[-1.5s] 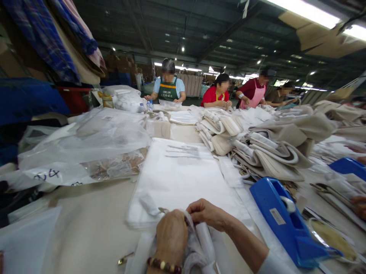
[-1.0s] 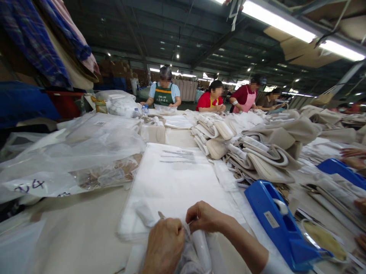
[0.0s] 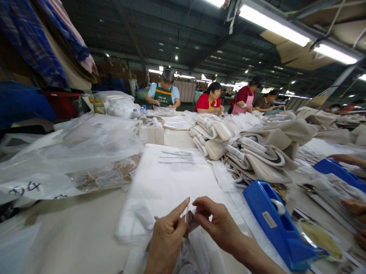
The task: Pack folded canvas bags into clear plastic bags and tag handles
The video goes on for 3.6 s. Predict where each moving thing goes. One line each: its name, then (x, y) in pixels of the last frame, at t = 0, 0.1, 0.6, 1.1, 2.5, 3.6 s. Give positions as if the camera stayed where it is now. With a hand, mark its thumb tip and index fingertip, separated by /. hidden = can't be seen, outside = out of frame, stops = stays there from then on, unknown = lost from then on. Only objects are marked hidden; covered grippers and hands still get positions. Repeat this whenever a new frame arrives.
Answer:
beige canvas bag with wrapped handles: (192, 259) (192, 258) (191, 264) (184, 259) outside outside
small hang tag with white string: (190, 218) (189, 219) (183, 222) (186, 219) hidden hidden
left hand: (185, 217)/(185, 200) (186, 220)/(187, 200) (189, 221)/(192, 218) (186, 216)/(185, 211) (138, 205)/(143, 200) (139, 203)/(142, 201)
right hand: (196, 215)/(193, 209) (196, 214)/(193, 212) (191, 221)/(180, 215) (200, 217)/(198, 217) (159, 219)/(162, 222) (166, 240)/(167, 233)

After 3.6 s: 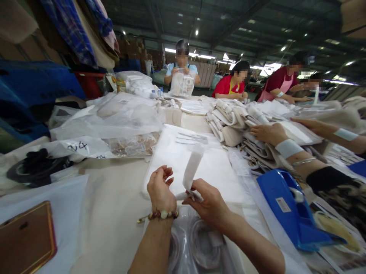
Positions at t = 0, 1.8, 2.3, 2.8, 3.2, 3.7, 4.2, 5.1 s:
beige canvas bag with wrapped handles: (197, 247) hidden hidden (191, 237) (196, 244) (200, 252) outside outside
clear plastic bag with printed warning: hidden outside outside outside outside outside (272, 266) (253, 224)
right hand: (186, 200)/(187, 194) outside outside outside outside outside outside (295, 222)/(288, 221)

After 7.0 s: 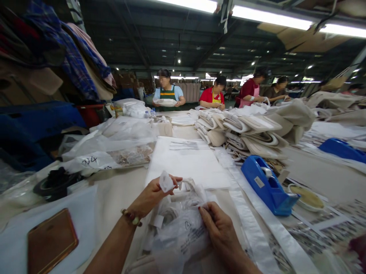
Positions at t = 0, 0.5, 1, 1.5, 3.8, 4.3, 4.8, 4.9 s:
beige canvas bag with wrapped handles: (174, 236) (176, 235) (180, 226) (190, 217) (177, 203) (196, 193) (204, 202) (203, 202)
clear plastic bag with printed warning: (183, 232) (188, 226) (181, 220) (195, 208) hidden hidden hidden hidden
left hand: (175, 187)/(176, 185) (179, 212)/(183, 217) (180, 167)/(177, 169) (187, 177)/(182, 184) (179, 177)/(182, 185) unknown
right hand: (200, 208)/(202, 219) (200, 209)/(199, 202) (187, 231)/(184, 237) (205, 175)/(200, 175) unknown

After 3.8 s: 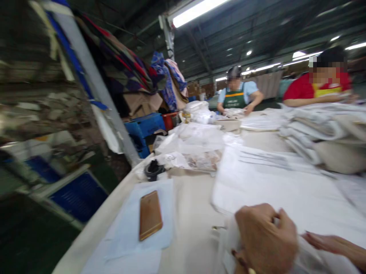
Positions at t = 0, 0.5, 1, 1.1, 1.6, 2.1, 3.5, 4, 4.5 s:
beige canvas bag with wrapped handles: (280, 263) (334, 267) outside outside outside (310, 262) (300, 260) (299, 263) (299, 263)

